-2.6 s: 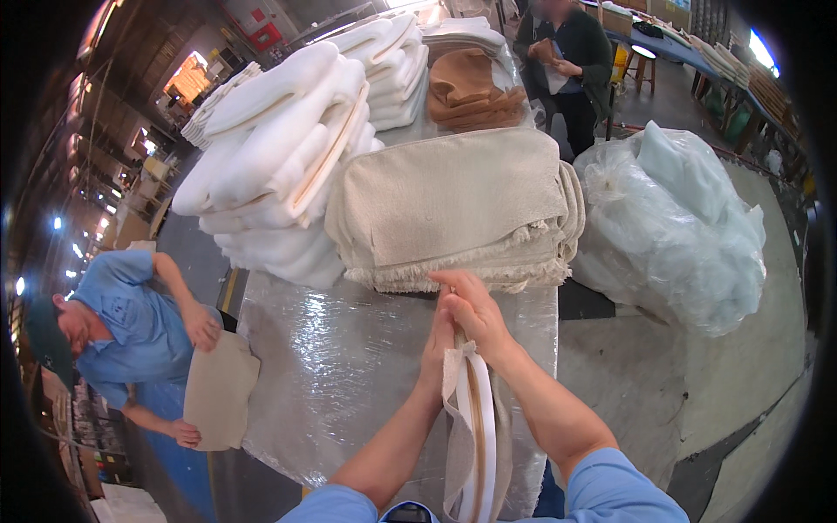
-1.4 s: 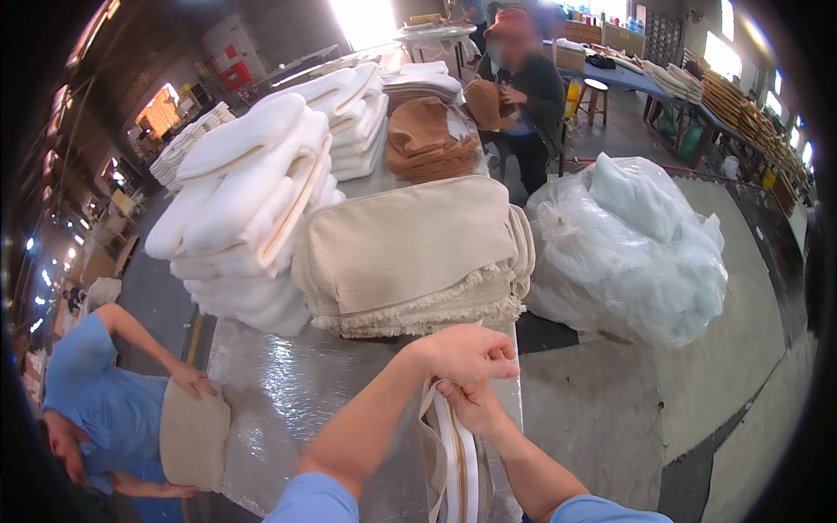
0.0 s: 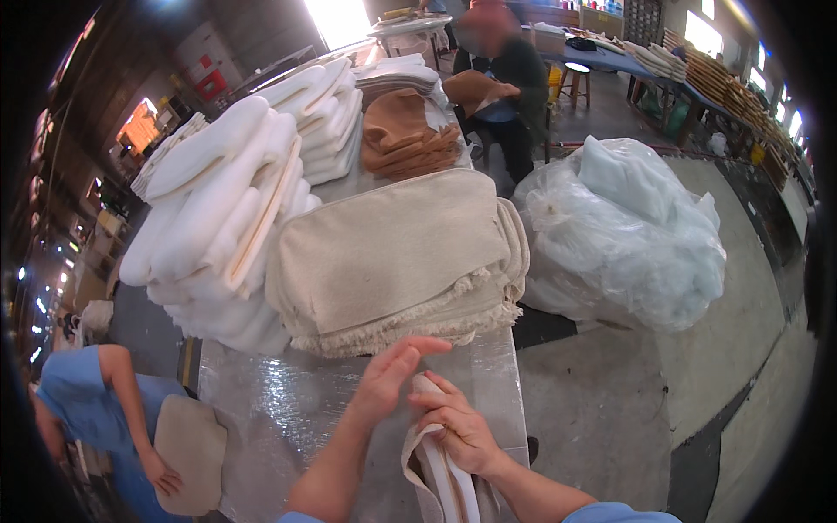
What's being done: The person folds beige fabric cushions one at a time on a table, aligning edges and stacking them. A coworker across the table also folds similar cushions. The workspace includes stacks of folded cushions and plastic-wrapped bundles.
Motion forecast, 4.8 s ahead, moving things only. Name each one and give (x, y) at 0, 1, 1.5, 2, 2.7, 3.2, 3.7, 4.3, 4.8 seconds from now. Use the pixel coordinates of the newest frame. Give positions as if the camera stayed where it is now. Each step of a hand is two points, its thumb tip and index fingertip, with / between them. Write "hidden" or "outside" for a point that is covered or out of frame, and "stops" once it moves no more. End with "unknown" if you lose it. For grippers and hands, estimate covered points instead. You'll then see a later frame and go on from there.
beige fabric-covered cushion: (447, 468) (426, 476) (499, 495) outside outside outside outside hidden outside
left hand: (413, 350)/(440, 344) (387, 394)/(383, 370) outside/(429, 517) outside/(411, 486) outside outside outside outside outside
right hand: (428, 427)/(419, 425) (488, 446)/(478, 440) (600, 442)/(554, 425) outside/(571, 496) outside unknown

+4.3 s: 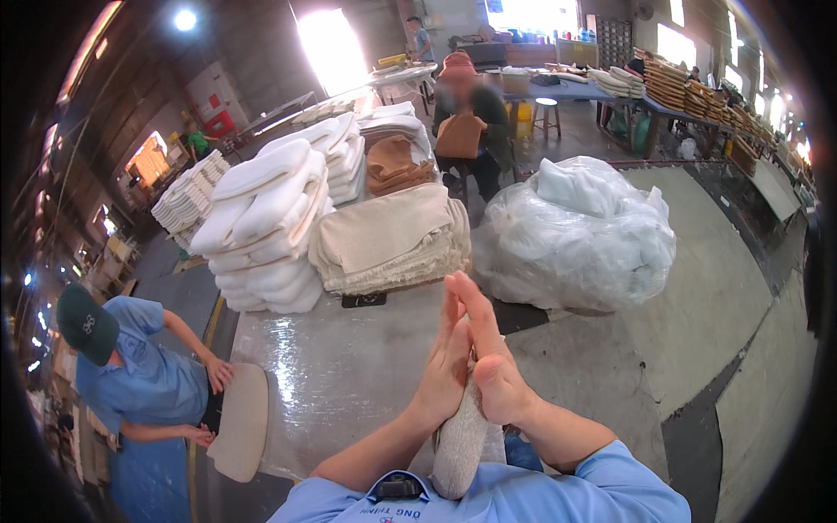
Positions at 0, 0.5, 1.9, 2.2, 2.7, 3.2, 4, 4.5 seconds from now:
beige fabric-covered cushion: (460, 431) (456, 427) (456, 365) (432, 363) (437, 347) (440, 391) (478, 378) (450, 400)
left hand: (460, 323)/(450, 284) (414, 345)/(418, 307) (360, 327)/(390, 321) (352, 286)/(393, 293) (364, 291)/(399, 286) (382, 331)/(415, 328) (429, 344)/(442, 337) (406, 360)/(412, 348)
right hand: (495, 366)/(462, 279) (496, 357)/(450, 299) (456, 359)/(474, 306) (471, 391)/(470, 329) (443, 308)/(416, 290) (451, 325)/(425, 323) (453, 293)/(426, 343) (441, 324)/(427, 348)

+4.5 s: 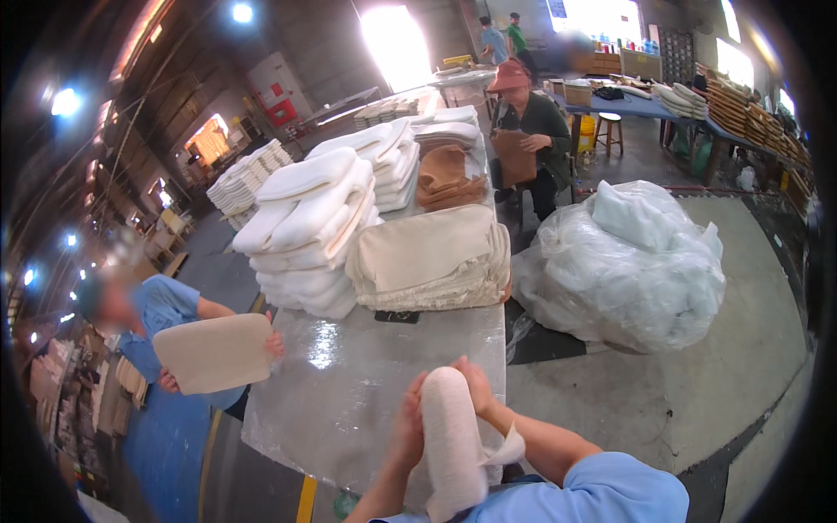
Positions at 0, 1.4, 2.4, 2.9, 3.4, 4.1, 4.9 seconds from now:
beige fabric-covered cushion: (452, 438) (471, 404) (433, 422) (426, 429) (433, 425) (452, 423) (460, 418)
left hand: (413, 398)/(427, 381) (469, 454)/(439, 425) (398, 470)/(374, 459) (383, 478)/(391, 472) (410, 486)/(415, 484) (425, 457)/(433, 447) (459, 380)/(449, 348)
right hand: (462, 360)/(445, 380) (447, 333)/(452, 345) (459, 363)/(464, 356) (474, 333)/(462, 344) (448, 363)/(456, 330) (451, 400)/(464, 382) (484, 372)/(482, 366)

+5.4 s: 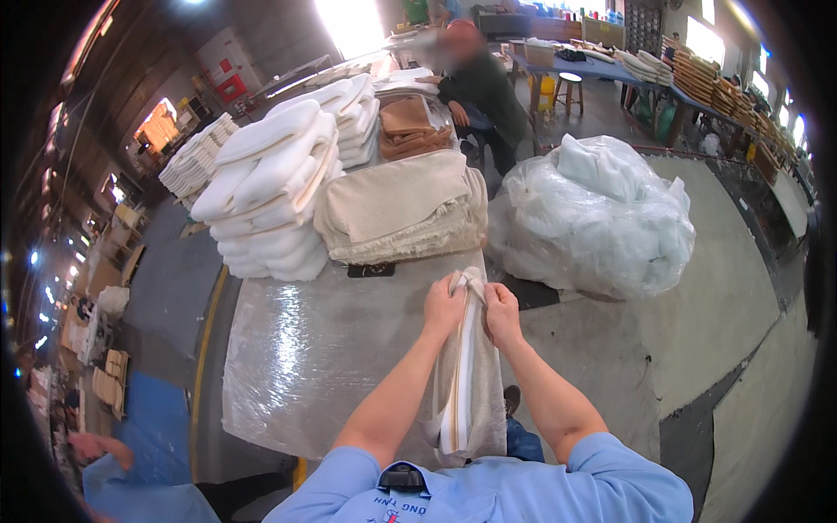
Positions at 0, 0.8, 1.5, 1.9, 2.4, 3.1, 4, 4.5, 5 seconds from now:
beige fabric-covered cushion: (467, 369) (467, 366) (466, 369) (464, 365) (463, 364) (458, 360) (454, 358) (446, 347) (440, 347)
left hand: (457, 287)/(455, 271) (464, 276)/(465, 270) (460, 280)/(466, 273) (461, 273)/(464, 267) (465, 278)/(463, 274) (450, 285)/(446, 285) (435, 291)/(436, 290) (433, 294)/(430, 293) (426, 294)/(424, 295)
right hand: (475, 289)/(473, 288) (472, 275)/(476, 288) (476, 275)/(471, 284) (475, 270)/(469, 278) (468, 283)/(469, 291) (469, 256)/(459, 269) (430, 259)/(437, 277) (430, 261)/(436, 280) (429, 269)/(425, 276)

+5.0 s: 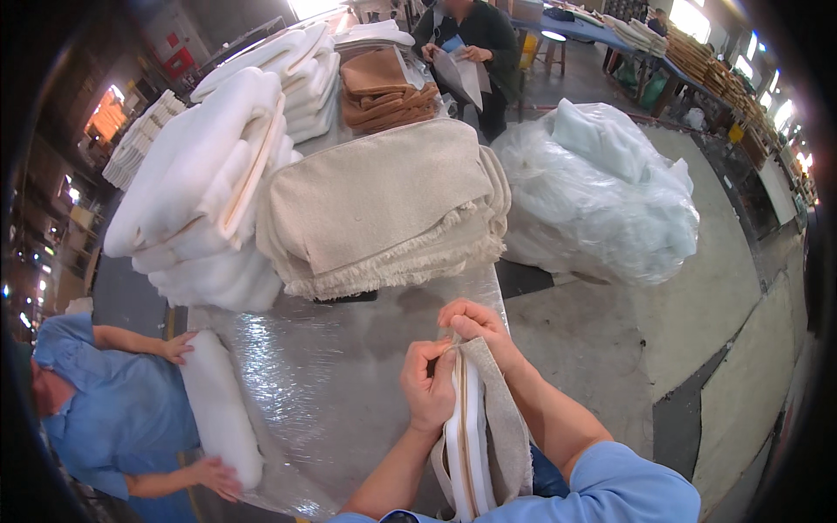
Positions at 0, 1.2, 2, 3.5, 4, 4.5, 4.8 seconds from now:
beige fabric-covered cushion: (477, 429) (474, 430) (472, 430) (455, 512) (484, 487) (482, 516) outside
left hand: (450, 350)/(447, 351) (451, 352)/(448, 350) (427, 363)/(415, 350) outside/(388, 507) (484, 522)/(450, 512) outside outside
right hand: (453, 315)/(447, 322) (458, 319)/(438, 305) (438, 331)/(432, 314) outside (514, 394)/(498, 383) (537, 422)/(497, 422) (501, 464)/(439, 432)

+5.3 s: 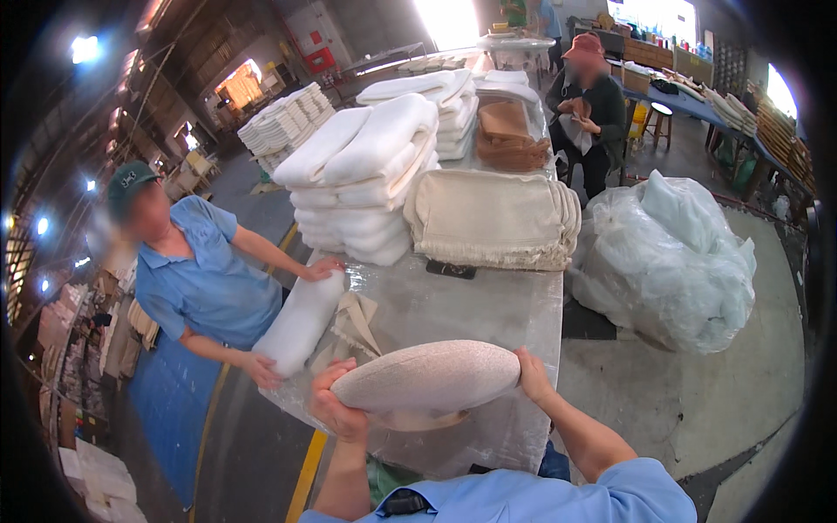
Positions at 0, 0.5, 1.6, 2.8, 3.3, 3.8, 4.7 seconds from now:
beige fabric-covered cushion: (426, 379) (406, 387) (502, 363) (479, 369) (417, 388) (484, 402) (507, 379)
left hand: (320, 397)/(344, 374) (313, 405)/(339, 380) (449, 321)/(454, 289) (464, 363)/(445, 323) (348, 401)/(333, 364) (385, 419)/(396, 416) (472, 452)/(468, 431)
right hand: (517, 346)/(500, 357) (448, 402)/(454, 359) (561, 382)/(523, 331) (493, 408)/(509, 363) (480, 412)/(488, 382) (555, 323)/(533, 316) (529, 283)/(531, 269)

